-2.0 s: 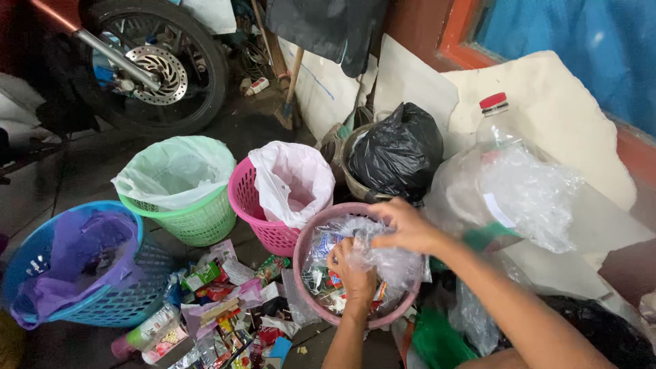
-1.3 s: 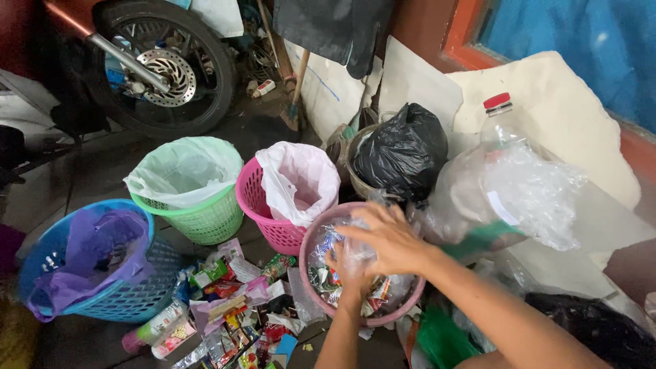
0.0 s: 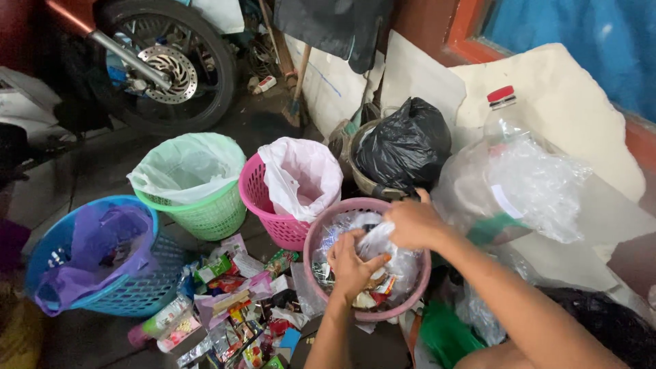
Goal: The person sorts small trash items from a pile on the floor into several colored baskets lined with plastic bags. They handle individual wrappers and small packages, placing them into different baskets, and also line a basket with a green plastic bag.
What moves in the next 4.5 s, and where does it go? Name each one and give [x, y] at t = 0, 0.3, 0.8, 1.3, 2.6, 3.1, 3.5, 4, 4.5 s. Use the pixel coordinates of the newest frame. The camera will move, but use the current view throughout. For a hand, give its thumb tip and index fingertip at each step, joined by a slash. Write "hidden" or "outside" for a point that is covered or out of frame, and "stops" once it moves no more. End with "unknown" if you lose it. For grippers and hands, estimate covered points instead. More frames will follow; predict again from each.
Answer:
clear plastic bag full of trash: [369, 258] [367, 256] [364, 253] [363, 260] [327, 299] [328, 301] [331, 299] [332, 301] [332, 308]
left hand: [386, 261]/[362, 239] [358, 244]/[389, 266] [393, 253]/[391, 252] [375, 278]/[374, 281] [311, 289]/[311, 283] [300, 284]/[298, 269] [309, 291]/[301, 287] [317, 298]/[304, 288] [319, 298]/[301, 286]
right hand: [392, 237]/[390, 226] [394, 232]/[394, 232] [405, 312]/[404, 318] [404, 271]/[394, 266] [318, 263]/[308, 269] [312, 269]/[301, 265] [309, 288]/[313, 271] [319, 288]/[315, 278] [319, 298]/[326, 294]

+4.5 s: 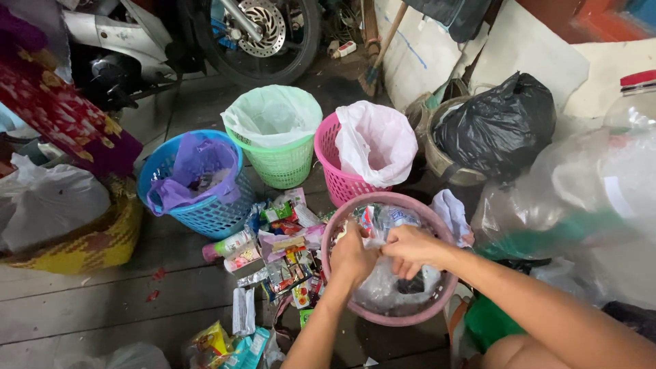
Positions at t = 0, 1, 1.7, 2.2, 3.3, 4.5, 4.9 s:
clear plastic bag full of trash: [392, 264] [387, 263] [386, 258] [382, 257] [400, 193] [130, 275] [133, 289]
left hand: [381, 252]/[366, 238] [374, 263]/[364, 246] [384, 264]/[372, 249] [365, 264]/[345, 236] [363, 254]/[314, 211] [40, 302]/[60, 305] [96, 295]/[77, 295]
right hand: [382, 252]/[386, 252] [389, 255]/[388, 254] [390, 249]/[398, 251] [385, 275]/[364, 225] [427, 154]/[427, 144] [104, 271]/[112, 247] [134, 325]/[128, 287]

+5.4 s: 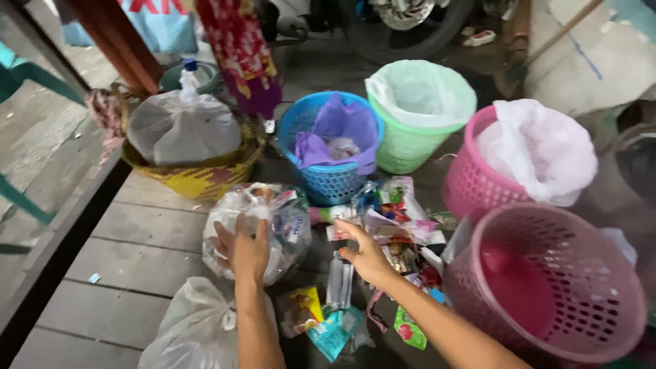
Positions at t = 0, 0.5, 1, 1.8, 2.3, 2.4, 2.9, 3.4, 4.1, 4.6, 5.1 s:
dusty pink plastic basket: [543, 282] [543, 282] [549, 286] [635, 293] stops
left hand: [267, 222]/[242, 217] [408, 223]/[399, 206] [498, 280]/[474, 248] [570, 278]/[574, 245] [583, 296]/[600, 277] [581, 294]/[596, 276] outside [501, 242]/[510, 246] [501, 249]/[506, 251] [497, 278]/[491, 245] [548, 266]/[544, 230]
right hand: [340, 251]/[337, 221] [454, 243]/[459, 214] [598, 301]/[616, 279] outside outside [655, 368]/outside outside outside outside outside outside

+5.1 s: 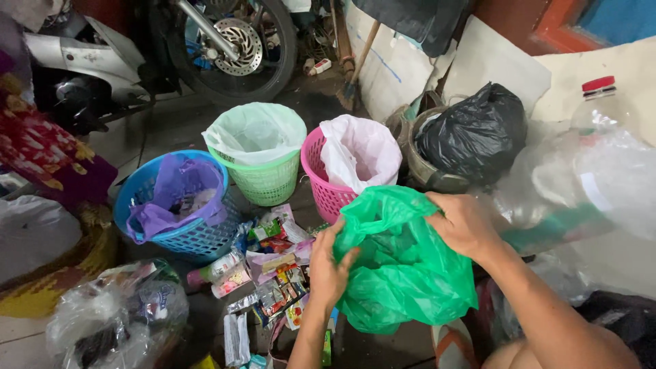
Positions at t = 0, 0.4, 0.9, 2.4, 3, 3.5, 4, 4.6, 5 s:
dusty pink plastic basket: [398, 261] [398, 261] [393, 253] [395, 265] [401, 310] [401, 309] [404, 308] [391, 301] [385, 296]
green plastic bag: [402, 261] [402, 267] [416, 258] [401, 261] [405, 303] [396, 295] [397, 294] [384, 286] [373, 277]
left hand: [357, 250]/[344, 222] [324, 239]/[327, 233] [341, 258]/[326, 232] [338, 259]/[327, 243] [357, 270]/[348, 255] [327, 249]/[329, 257] [336, 267]/[338, 268] [329, 263]/[323, 260] [318, 269]/[312, 262]
right hand: [430, 216]/[436, 216] [445, 242]/[437, 207] [443, 183]/[464, 201] [410, 208]/[405, 205] [376, 245]/[374, 244] [392, 233]/[390, 229] [400, 230]/[406, 231] [412, 232]/[406, 223] [403, 220]/[400, 223]

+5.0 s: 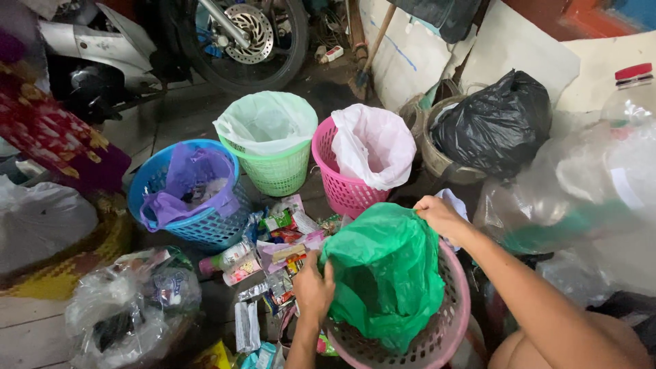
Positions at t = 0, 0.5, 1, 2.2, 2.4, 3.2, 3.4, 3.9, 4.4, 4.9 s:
dusty pink plastic basket: [396, 293] [382, 323] [375, 314] [361, 317] [357, 315] [368, 311] [371, 312] [375, 313] [360, 307] [365, 282]
green plastic bag: [383, 273] [369, 307] [362, 293] [353, 306] [349, 303] [362, 304] [366, 305] [369, 306] [355, 303] [356, 280]
left hand: [328, 263]/[321, 256] [356, 260]/[356, 252] [333, 251]/[327, 244] [334, 254]/[331, 238] [334, 264]/[321, 239] [327, 264]/[319, 226] [330, 266]/[332, 244] [313, 251]/[310, 255] [302, 259]/[297, 258] [297, 256]/[293, 259]
right hand: [416, 215]/[412, 218] [375, 231]/[370, 226] [377, 243]/[387, 240] [372, 244]/[374, 250] [373, 251]/[376, 249] [390, 225]/[405, 235] [391, 227]/[405, 236] [388, 231]/[390, 237] [391, 233]/[392, 243] [402, 210]/[400, 217]

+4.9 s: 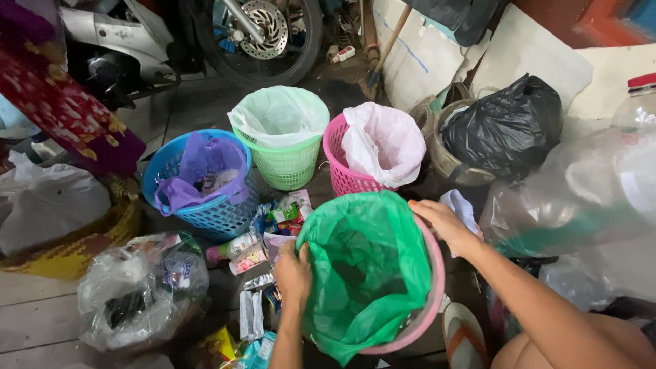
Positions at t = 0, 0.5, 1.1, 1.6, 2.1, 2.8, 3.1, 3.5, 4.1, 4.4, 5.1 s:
dusty pink plastic basket: [371, 275] [398, 283] [386, 283] [384, 281] [387, 283] [360, 270] [360, 266] [357, 262] [354, 261] [351, 263] [348, 254]
green plastic bag: [363, 273] [388, 283] [384, 286] [382, 283] [383, 283] [357, 269] [358, 265] [355, 261] [353, 257] [350, 260] [348, 251]
left hand: [306, 247]/[301, 249] [342, 247]/[328, 224] [330, 247]/[331, 234] [322, 247]/[324, 233] [326, 249]/[326, 237] [295, 247]/[293, 238] [297, 247]/[293, 238] [294, 246]/[290, 238] [291, 248]/[286, 241] [287, 250]/[283, 242] [286, 255]/[280, 249]
right hand: [411, 206]/[409, 213] [414, 208]/[414, 215] [390, 234]/[396, 223] [400, 200]/[397, 202] [405, 218]/[405, 202] [416, 229]/[414, 224] [398, 237]/[415, 241] [406, 242]/[410, 244] [421, 222]/[419, 213] [413, 244]/[409, 232] [413, 243]/[410, 228]

